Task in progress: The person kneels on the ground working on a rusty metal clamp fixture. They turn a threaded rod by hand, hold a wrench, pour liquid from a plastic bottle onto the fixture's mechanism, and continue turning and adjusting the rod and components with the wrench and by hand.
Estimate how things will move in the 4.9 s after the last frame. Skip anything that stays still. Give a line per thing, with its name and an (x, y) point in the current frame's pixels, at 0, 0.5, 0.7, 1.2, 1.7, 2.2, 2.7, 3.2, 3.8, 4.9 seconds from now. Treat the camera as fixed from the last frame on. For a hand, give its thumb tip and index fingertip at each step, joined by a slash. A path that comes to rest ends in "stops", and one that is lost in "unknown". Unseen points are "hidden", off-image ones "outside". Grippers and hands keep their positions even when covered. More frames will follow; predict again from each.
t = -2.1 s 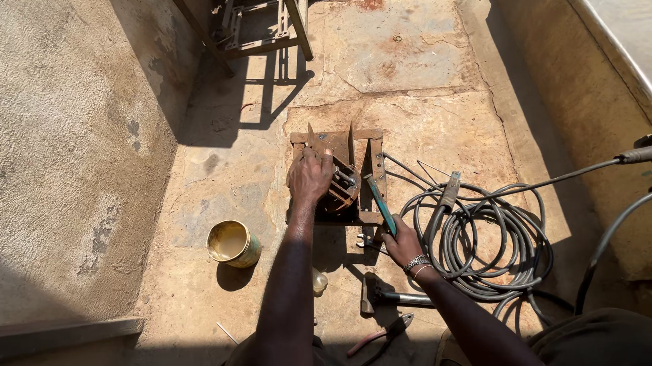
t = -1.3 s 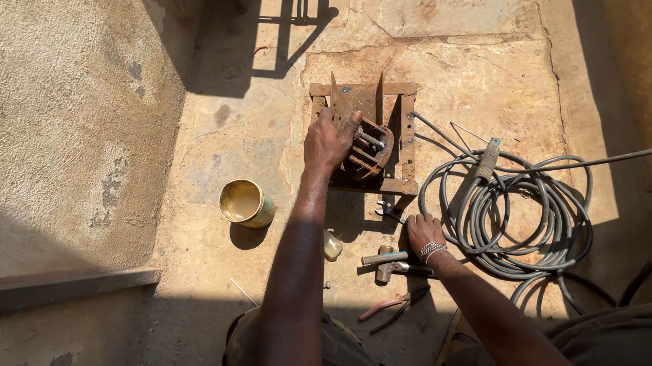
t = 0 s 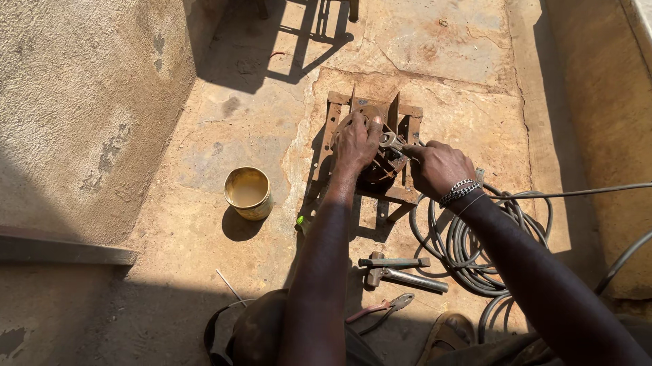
open-ended steel wrench: (412, 151) (410, 150) (404, 146) (402, 144) (400, 141) (402, 141) (403, 141) (406, 137) (417, 137) (453, 160)
left hand: (376, 117)/(355, 110) (386, 123)/(365, 122) (387, 121)/(367, 121) (372, 136)/(364, 136) (372, 135)/(362, 136) (376, 135)/(362, 134) (376, 135)/(363, 136) (377, 132)/(364, 138) (385, 119)/(363, 141) (381, 119)/(360, 140)
right hand: (421, 166)/(405, 150) (414, 157)/(423, 161) (416, 158)/(424, 155) (410, 144)/(421, 151) (405, 143)/(422, 154) (409, 145)/(423, 151) (405, 146)/(423, 146) (416, 143)/(423, 139) (431, 150)/(439, 153) (452, 161)/(447, 165)

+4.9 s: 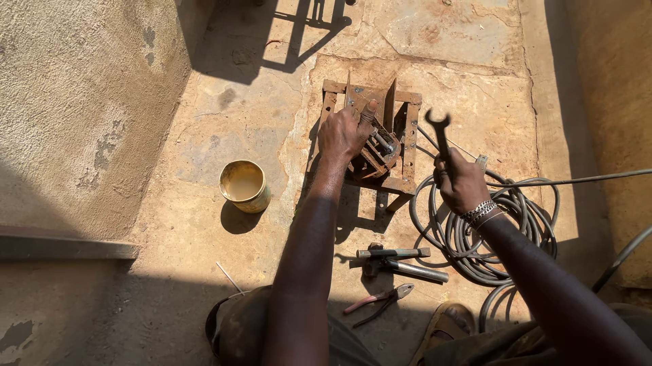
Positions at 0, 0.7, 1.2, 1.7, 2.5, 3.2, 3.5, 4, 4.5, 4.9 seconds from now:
rusty flanged metal housing with threaded rod: (371, 145) (370, 146) (374, 148) (383, 146) (389, 124) (389, 116) (386, 124) (389, 137) (378, 147) (379, 145)
open-ended steel wrench: (444, 150) (434, 157) (456, 151) (503, 161) (490, 144) (473, 147) (474, 149) (462, 157) (470, 181) (459, 176)
left hand: (371, 109)/(352, 131) (374, 111)/(353, 132) (376, 112)/(355, 130) (383, 112)/(346, 97) (398, 94)/(384, 95) (401, 84)/(391, 85) (395, 86)/(382, 87) (388, 123)/(379, 113) (371, 154)/(371, 127) (381, 149)/(377, 130)
right hand: (444, 152)/(439, 155) (458, 156)/(457, 163) (476, 165)/(483, 173) (526, 178)/(532, 179) (509, 160)/(511, 163) (494, 159)/(498, 161) (494, 162)/(500, 162) (477, 166)/(486, 171) (489, 188)/(495, 194) (478, 183)/(486, 190)

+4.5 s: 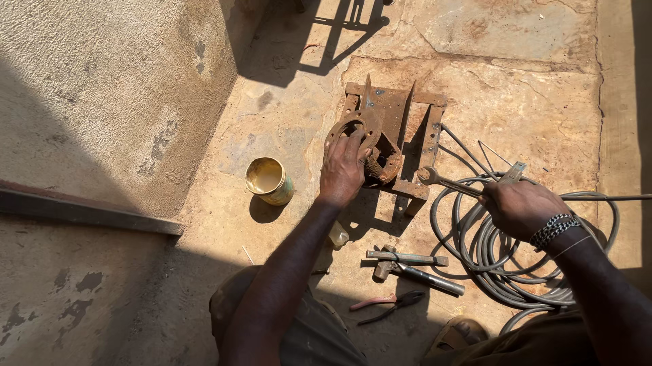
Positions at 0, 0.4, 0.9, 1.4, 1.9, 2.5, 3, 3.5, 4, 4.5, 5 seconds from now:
rusty flanged metal housing with threaded rod: (366, 149) (363, 147) (359, 145) (360, 147) (362, 146) (369, 144) (378, 148) (375, 156) (372, 159) stops
open-ended steel wrench: (464, 188) (458, 184) (467, 209) (466, 210) (464, 210) (460, 210) (456, 214) (472, 218) (451, 231) (400, 235) (407, 224)
left hand: (358, 156)/(359, 130) (364, 152)/(363, 133) (361, 152)/(361, 132) (362, 153)/(362, 135) (362, 154)/(362, 134) (365, 160)/(366, 130) (367, 160)/(357, 141) (383, 118)/(359, 134) (383, 127)/(360, 122) (376, 141)/(360, 130) (376, 138)/(359, 130)
right hand: (481, 197)/(492, 203) (470, 191)/(484, 198) (473, 208)/(484, 211) (470, 211)/(481, 213) (472, 209)/(480, 211) (473, 205)/(488, 212) (493, 217)/(505, 222) (504, 222)/(517, 230) (470, 238)/(482, 244) (409, 260)/(410, 246) (390, 267)/(379, 250)

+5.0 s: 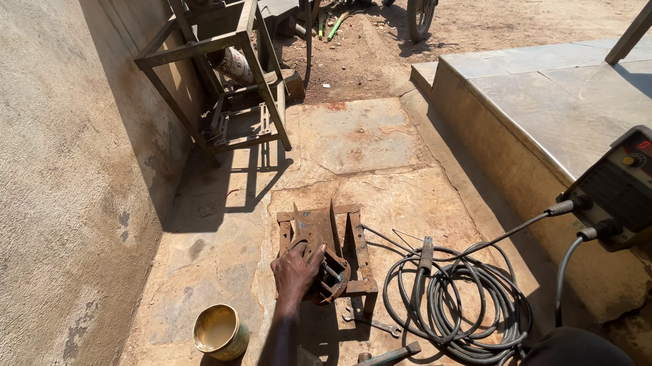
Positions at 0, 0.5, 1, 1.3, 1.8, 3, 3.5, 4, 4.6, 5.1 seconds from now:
open-ended steel wrench: (372, 323) (372, 323) (372, 323) (372, 323) (365, 318) (363, 232) (352, 249) (353, 236) (352, 268) (357, 265)
left hand: (323, 251)/(305, 249) (324, 250)/(307, 248) (324, 247)/(308, 247) (323, 248)/(307, 248) (312, 243)/(308, 255) (286, 239)/(292, 238) (282, 240)/(289, 232) (289, 239)/(292, 232) (312, 241)/(303, 230) (315, 245)/(307, 236)
right hand: outside/(360, 355) outside (382, 362)/(376, 352) (392, 359)/(380, 345) (371, 324)/(369, 315) (355, 246)/(355, 252) (361, 247)/(356, 245) (349, 248)/(346, 238) (391, 251)/(367, 253) (387, 252)/(389, 256)

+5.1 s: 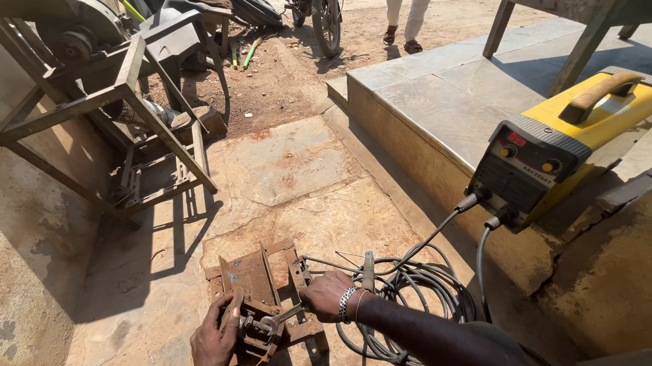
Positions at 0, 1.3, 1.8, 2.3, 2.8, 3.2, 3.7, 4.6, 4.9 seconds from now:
rusty flanged metal housing with threaded rod: (253, 329) (258, 320) (255, 324) (256, 318) (255, 319) (251, 326) (252, 324) (246, 336) (242, 321)
open-ended steel wrench: (290, 312) (288, 319) (288, 315) (282, 315) (284, 316) (283, 318) (279, 318) (286, 307) (298, 287)
left hand: (235, 308)/(228, 298) (243, 298)/(232, 285) (239, 308)/(233, 293) (240, 305)/(231, 293) (238, 308)/(226, 310) (238, 310)/(229, 315) (237, 309)/(228, 314) (229, 317)/(210, 308) (223, 300)/(193, 300)
right hand: (309, 297)/(313, 300) (305, 328)/(315, 318) (303, 316)/(303, 309) (299, 321)/(294, 312) (303, 321)/(296, 310) (303, 317)/(294, 312) (291, 321)/(282, 316) (299, 306)/(291, 297) (302, 291)/(301, 281)

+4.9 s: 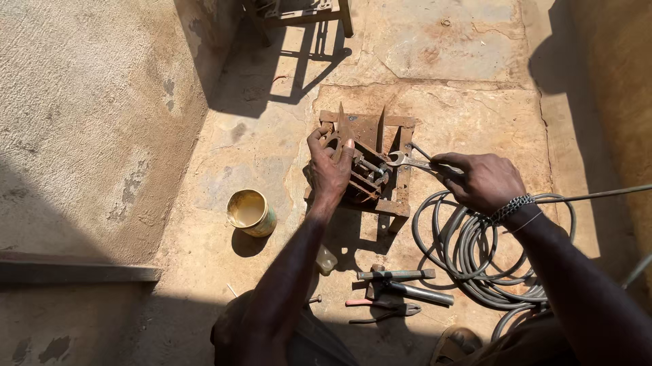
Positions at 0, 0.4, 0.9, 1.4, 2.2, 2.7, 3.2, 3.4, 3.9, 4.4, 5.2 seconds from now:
open-ended steel wrench: (428, 167) (416, 172) (395, 174) (390, 175) (394, 175) (399, 172) stops
left hand: (350, 142)/(322, 128) (362, 150)/(343, 134) (359, 148)/(346, 134) (355, 142)/(344, 138) (359, 149)/(349, 138) (361, 151)/(345, 137) (370, 148)/(340, 153) (367, 150)/(342, 157) (372, 157)/(341, 155) (371, 159)/(344, 157) (366, 161)/(344, 161)
right hand: (436, 173)/(436, 163) (426, 183)/(420, 170) (418, 188)/(397, 167) (409, 194)/(394, 170) (415, 189)/(394, 167) (418, 182)/(404, 171) (417, 182)/(408, 174) (415, 178)/(410, 173) (417, 179)/(412, 173) (415, 179)/(410, 175) (413, 176)/(417, 179)

